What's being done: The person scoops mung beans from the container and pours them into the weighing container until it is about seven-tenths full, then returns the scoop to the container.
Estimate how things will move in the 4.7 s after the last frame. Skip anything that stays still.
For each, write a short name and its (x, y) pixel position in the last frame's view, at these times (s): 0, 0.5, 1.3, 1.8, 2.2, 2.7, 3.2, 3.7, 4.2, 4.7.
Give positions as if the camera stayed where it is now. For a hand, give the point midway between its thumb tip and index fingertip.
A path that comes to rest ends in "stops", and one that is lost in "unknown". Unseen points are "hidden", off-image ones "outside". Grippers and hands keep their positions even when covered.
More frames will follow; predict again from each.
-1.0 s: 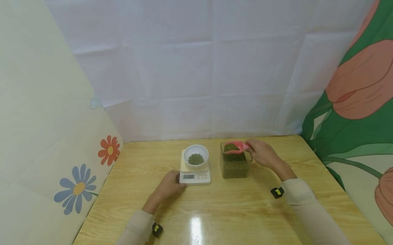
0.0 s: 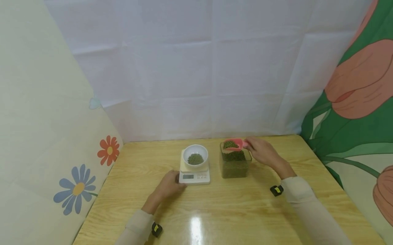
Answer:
pink plastic scoop: (235, 145) (231, 143) (225, 143) (221, 144) (219, 145) (216, 145) (213, 146) (211, 147) stops
right hand: (246, 146) (243, 145) (236, 144) (232, 145) (229, 146) (226, 146) (223, 147) (221, 147) stops

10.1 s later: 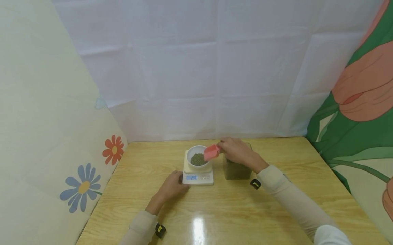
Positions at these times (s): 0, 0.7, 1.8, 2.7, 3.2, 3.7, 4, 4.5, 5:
pink plastic scoop: (212, 151) (214, 151) (221, 149) (231, 146) (237, 146) (242, 146) (244, 147) stops
right hand: (221, 152) (222, 151) (230, 149) (242, 146) (249, 145) (254, 146) (256, 148) stops

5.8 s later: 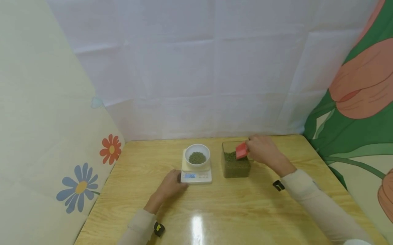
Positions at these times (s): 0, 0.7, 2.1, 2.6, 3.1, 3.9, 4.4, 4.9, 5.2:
pink plastic scoop: (242, 150) (240, 152) (237, 154) (235, 154) stops
right hand: (253, 151) (251, 152) (247, 154) (244, 154) stops

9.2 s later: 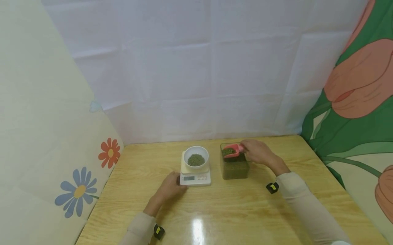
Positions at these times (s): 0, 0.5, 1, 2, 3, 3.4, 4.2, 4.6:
pink plastic scoop: (233, 150) (233, 149) (234, 148) (236, 147) (234, 144) (231, 143) (227, 143) (225, 142)
right hand: (243, 152) (244, 150) (246, 150) (249, 150) (246, 146) (242, 145) (238, 144) (237, 144)

